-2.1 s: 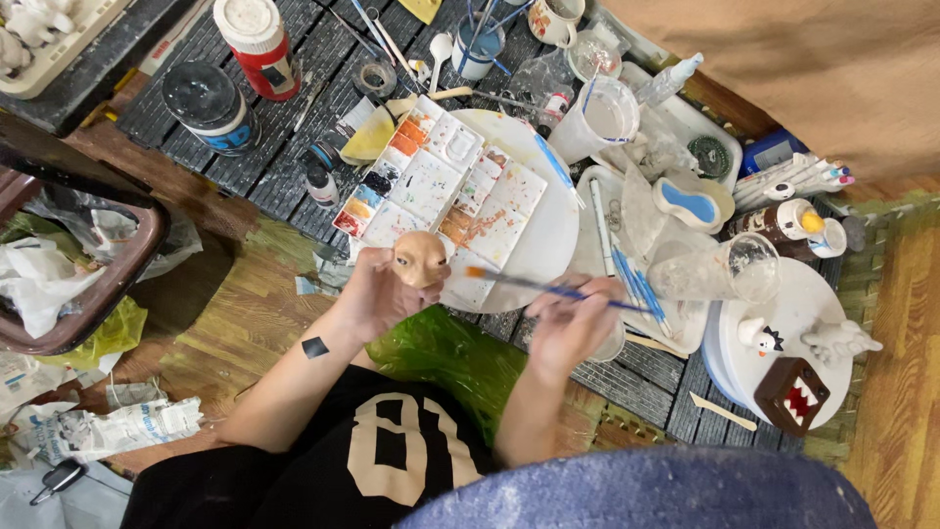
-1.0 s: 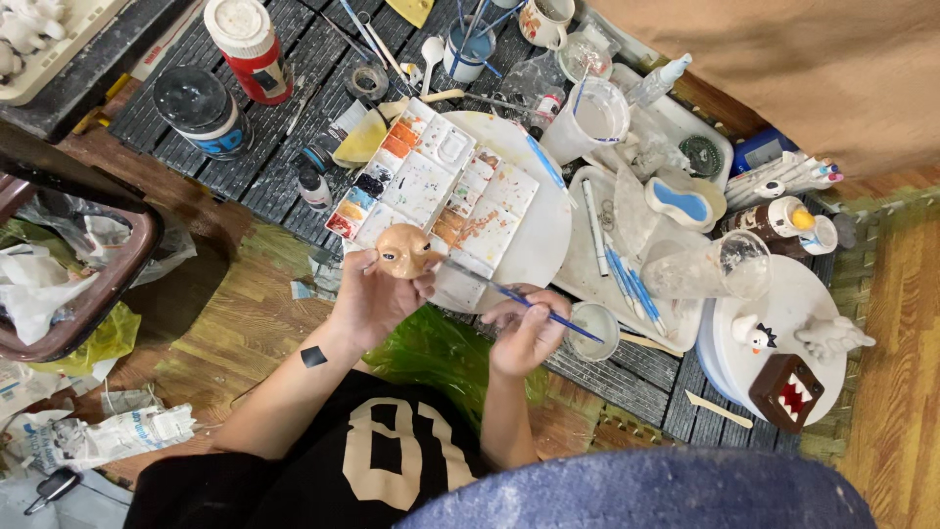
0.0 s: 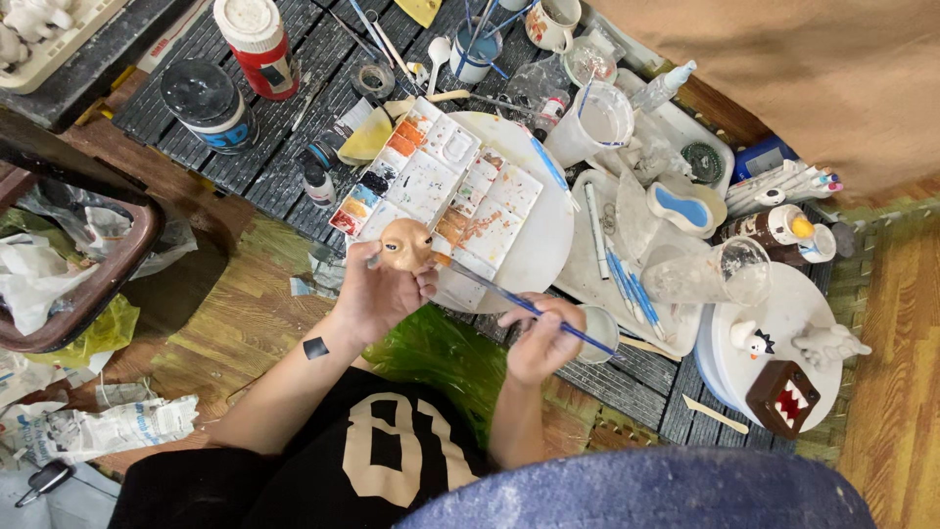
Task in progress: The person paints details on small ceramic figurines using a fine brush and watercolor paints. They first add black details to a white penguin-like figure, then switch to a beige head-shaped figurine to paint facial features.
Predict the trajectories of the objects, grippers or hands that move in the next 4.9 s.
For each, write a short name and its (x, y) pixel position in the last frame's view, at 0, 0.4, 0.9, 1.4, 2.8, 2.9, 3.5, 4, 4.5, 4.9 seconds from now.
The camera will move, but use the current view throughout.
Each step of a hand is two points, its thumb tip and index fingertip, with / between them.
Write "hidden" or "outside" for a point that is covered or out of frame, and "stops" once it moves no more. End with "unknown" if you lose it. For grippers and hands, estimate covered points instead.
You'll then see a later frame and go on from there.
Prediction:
beige head-shaped figurine: (407, 245) (409, 235) (397, 231) (398, 235) (426, 270) (428, 272) (436, 251) (438, 250) (431, 260) (417, 251)
blue paintbrush with orange bristles: (524, 306) (532, 306) (506, 322) (527, 309) (538, 322) (526, 329) (499, 365) (487, 346) (534, 337) (571, 317)
left hand: (377, 241)/(423, 242) (379, 226)/(425, 247) (367, 223)/(416, 244) (369, 230)/(416, 244) (436, 292)/(397, 257) (439, 290)/(401, 260) (450, 267)/(406, 247) (440, 266)/(410, 251) (443, 273)/(403, 251) (418, 276)/(404, 238)
right hand: (553, 317)/(543, 305) (554, 328)/(550, 308) (511, 331)/(507, 316) (551, 331)/(547, 312) (569, 351)/(566, 331) (544, 353)/(543, 332) (505, 375)/(507, 358) (484, 336)/(487, 327) (545, 343)/(540, 329) (611, 341)/(603, 326)

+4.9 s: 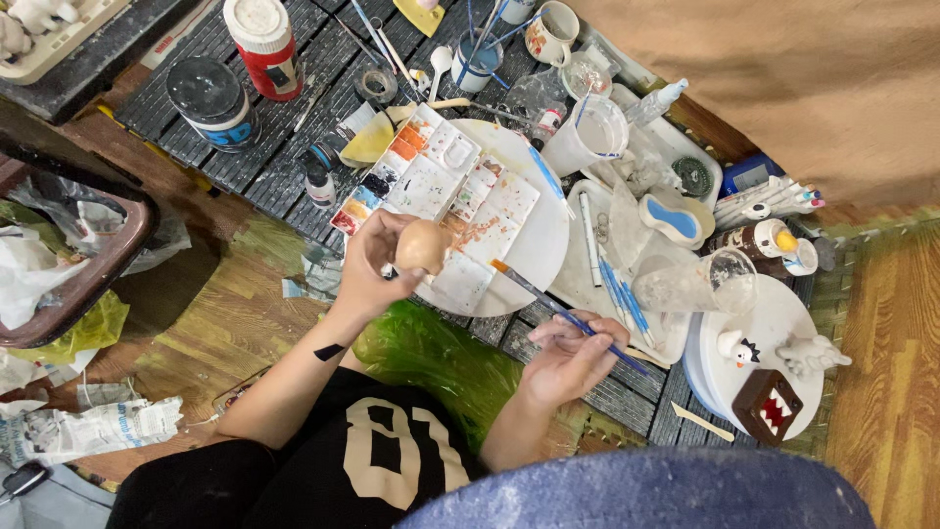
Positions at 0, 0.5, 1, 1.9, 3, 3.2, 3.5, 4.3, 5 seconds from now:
beige head-shaped figurine: (421, 247) (425, 237) (432, 252) (436, 280) (411, 246) (409, 246) (412, 251) (420, 254) (421, 240)
blue paintbrush with orange bristles: (570, 316) (520, 332) (530, 320) (575, 304) (548, 300) (511, 309) (538, 324) (551, 321) (507, 319)
left hand: (423, 272)/(409, 234) (395, 228)/(453, 234) (405, 249)/(452, 237) (409, 275)/(452, 261) (381, 239)/(431, 259) (376, 234)/(432, 263) (379, 239)/(432, 269) (388, 241)/(448, 266) (387, 233)/(436, 257)
right hand: (609, 339)/(600, 325) (546, 349)/(538, 331) (563, 332)/(555, 318) (602, 309)/(586, 297) (586, 308)/(570, 298) (549, 316)/(534, 307) (565, 345)/(559, 325) (578, 340)/(566, 321) (524, 334)/(522, 318)

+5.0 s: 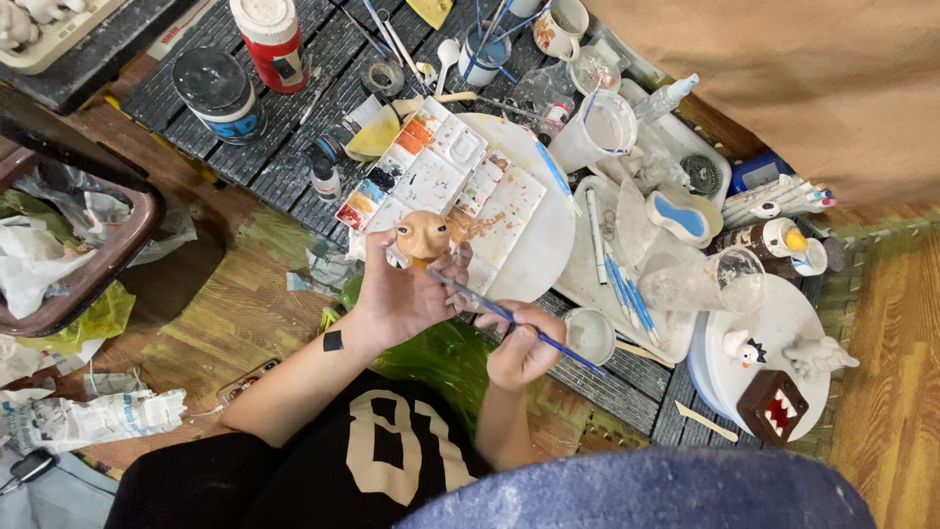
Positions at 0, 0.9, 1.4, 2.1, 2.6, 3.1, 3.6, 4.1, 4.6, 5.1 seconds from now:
beige head-shaped figurine: (423, 235) (419, 223) (435, 215) (421, 191) (434, 201) (431, 208) (425, 215) (425, 237) (418, 253) (410, 247)
blue paintbrush with orange bristles: (510, 316) (527, 308) (535, 307) (517, 327) (503, 282) (515, 265) (533, 262) (554, 271) (530, 326) (539, 306)
left hand: (389, 228)/(439, 253) (390, 223)/(438, 227) (406, 215)/(448, 218) (430, 205)/(395, 186) (428, 224)/(413, 189) (425, 230)/(417, 196) (423, 236)/(401, 206) (427, 259)/(397, 224) (417, 282)/(396, 230) (410, 276)/(395, 223)
right hand: (527, 331)/(525, 315) (559, 322)/(550, 308) (559, 328)/(552, 313) (531, 341)/(529, 321) (502, 272)/(500, 268) (521, 261)/(517, 251) (557, 264)/(544, 255) (589, 281)/(571, 266) (553, 354)/(546, 326) (572, 337)/(558, 312)

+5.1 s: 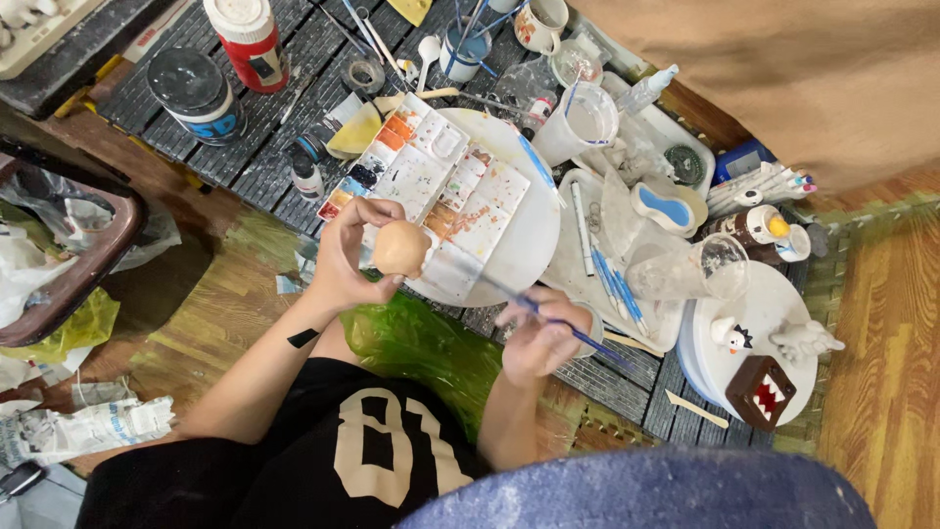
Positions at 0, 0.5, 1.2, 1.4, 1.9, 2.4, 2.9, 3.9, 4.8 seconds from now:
beige head-shaped figurine: (399, 248) (390, 235) (400, 233) (400, 237) (415, 239) (423, 240) (424, 241) (427, 244) (466, 252)
blue paintbrush with orange bristles: (529, 304) (531, 308) (524, 289) (518, 291) (490, 356) (505, 336) (521, 334) (539, 280) (523, 275)
left hand: (400, 277)/(384, 225) (351, 228)/(407, 233) (369, 220)/(431, 235) (371, 227)/(435, 237) (385, 238)/(427, 226) (408, 251)/(432, 227) (408, 251)/(429, 224) (398, 235)/(458, 245) (440, 256)/(472, 261)
right hand: (562, 334)/(549, 310) (560, 335)/(551, 314) (543, 298)/(534, 285) (540, 314)/(536, 294) (493, 373)/(491, 352) (521, 358)/(522, 336) (540, 355)/(540, 332) (537, 304)/(538, 289) (442, 272)/(506, 270)

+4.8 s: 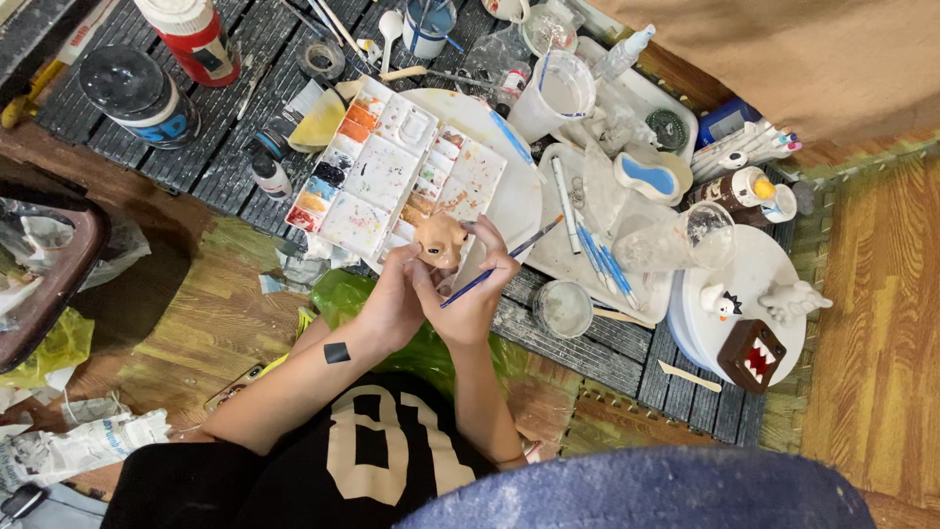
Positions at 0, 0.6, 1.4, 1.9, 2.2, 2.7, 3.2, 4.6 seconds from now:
beige head-shaped figurine: (441, 241) (538, 235) (476, 226) (471, 226) (477, 221) stops
blue paintbrush with orange bristles: (501, 262) (601, 244) (522, 198) (518, 199) (613, 279) (602, 299) (598, 316) (582, 344)
left hand: (415, 247)/(450, 249) (398, 277)/(413, 263) (372, 289)/(368, 279) (374, 288)/(371, 276) (364, 289)/(359, 274) (341, 273)/(329, 250) (353, 262)/(334, 259) (346, 252)/(314, 255)
right hand: (417, 265)/(482, 257) (516, 251)/(580, 241) (474, 252)/(494, 209) (468, 252)/(489, 209) (544, 257)/(591, 257) (551, 292)/(567, 320) (546, 315)/(570, 341) (582, 376)/(559, 354)

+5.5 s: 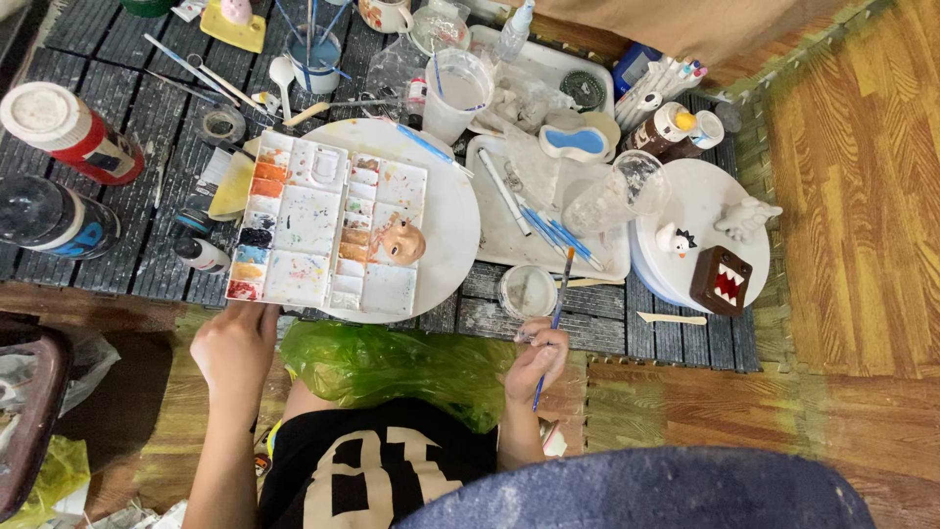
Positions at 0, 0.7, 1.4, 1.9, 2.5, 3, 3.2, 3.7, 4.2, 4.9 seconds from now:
blue paintbrush with orange bristles: (552, 328) (532, 302) (491, 308) (521, 306) (507, 328) (514, 316) (516, 304) (502, 269) (396, 228) (332, 146)
left hand: (274, 302)/(262, 315) (310, 320)/(306, 330) (441, 358)/(454, 333) (428, 359)/(439, 336) (405, 324)/(417, 307) (376, 308)/(384, 300) (342, 305)/(342, 294) (267, 328)/(273, 317) (268, 328)/(266, 317) (312, 326)/(314, 297)
right hand: (552, 349)/(536, 342) (529, 311)/(516, 318) (448, 328)/(477, 321) (468, 321)/(499, 319) (454, 330)/(494, 338) (477, 330)/(506, 334) (532, 307)/(508, 322) (521, 274)/(504, 262) (413, 236)/(416, 228) (346, 145)/(344, 138)

